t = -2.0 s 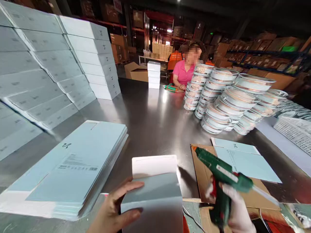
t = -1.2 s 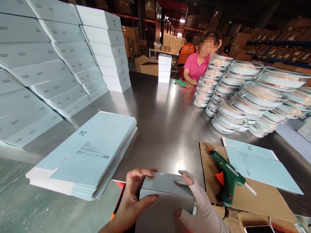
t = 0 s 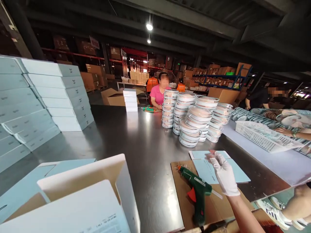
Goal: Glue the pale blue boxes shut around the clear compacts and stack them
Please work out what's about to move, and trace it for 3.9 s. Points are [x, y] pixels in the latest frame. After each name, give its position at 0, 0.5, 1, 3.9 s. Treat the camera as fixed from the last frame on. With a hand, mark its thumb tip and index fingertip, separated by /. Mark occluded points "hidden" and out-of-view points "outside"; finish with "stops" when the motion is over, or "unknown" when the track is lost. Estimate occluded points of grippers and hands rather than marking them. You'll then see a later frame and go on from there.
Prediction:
green hot glue gun: [198, 188] [198, 188] hidden [179, 192]
pale blue box: hidden hidden [115, 223] [134, 196]
clear oval compact: [199, 113] [197, 113] [181, 171] hidden
right hand: [208, 151]/[204, 145] [201, 110]/[202, 110] [160, 134]/[172, 135] [173, 203]/[171, 201]

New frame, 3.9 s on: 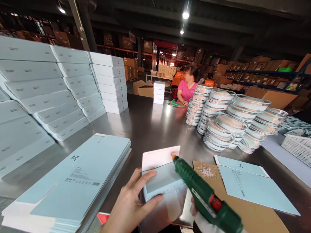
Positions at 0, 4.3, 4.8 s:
green hot glue gun: [207, 197] [227, 201] [227, 201]
pale blue box: [164, 184] hidden [164, 143]
pale blue box: [253, 183] [161, 187] [145, 182]
left hand: [155, 192]/[157, 174] [151, 180]/[156, 173] [111, 187]/[112, 155]

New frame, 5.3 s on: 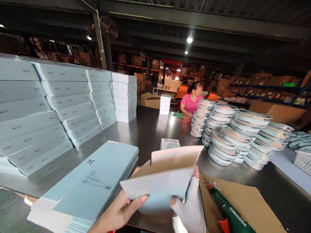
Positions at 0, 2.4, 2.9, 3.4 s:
green hot glue gun: [231, 214] hidden [225, 203] [219, 193]
pale blue box: [163, 178] [155, 224] outside outside
left hand: [147, 190]/[151, 185] outside/[151, 215] outside/[146, 218] outside/[145, 222]

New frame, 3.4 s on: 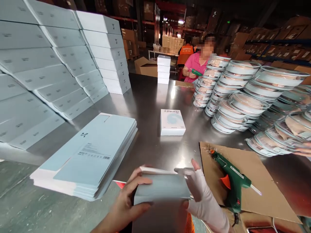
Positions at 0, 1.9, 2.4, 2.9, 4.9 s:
pale blue box: [162, 201] [159, 158] [146, 176] [166, 170] [166, 165]
clear oval compact: [249, 104] [271, 108] [199, 163] [159, 167] hidden
left hand: [147, 202]/[148, 183] [144, 176]/[144, 168] [151, 177]/[154, 149] [145, 186]/[145, 145] [164, 171]/[165, 153]
right hand: [184, 203]/[193, 159] [295, 99]/[281, 97] [205, 130]/[198, 140] [202, 168]/[204, 141] unknown

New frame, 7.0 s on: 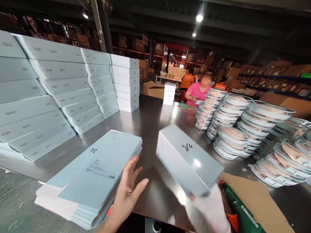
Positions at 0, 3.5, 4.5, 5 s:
green hot glue gun: [241, 210] [244, 220] hidden hidden
pale blue box: [189, 162] [178, 137] stops
pale blue box: [97, 166] hidden [164, 214] [165, 217]
right hand: [185, 176]/[189, 162] [234, 231]/outside unknown

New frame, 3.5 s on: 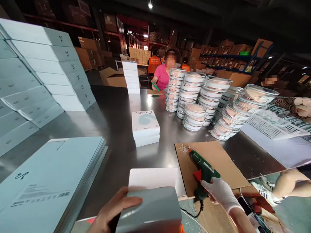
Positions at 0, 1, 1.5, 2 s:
green hot glue gun: [206, 170] hidden hidden [200, 161]
pale blue box: hidden [130, 199] [134, 200] [139, 208]

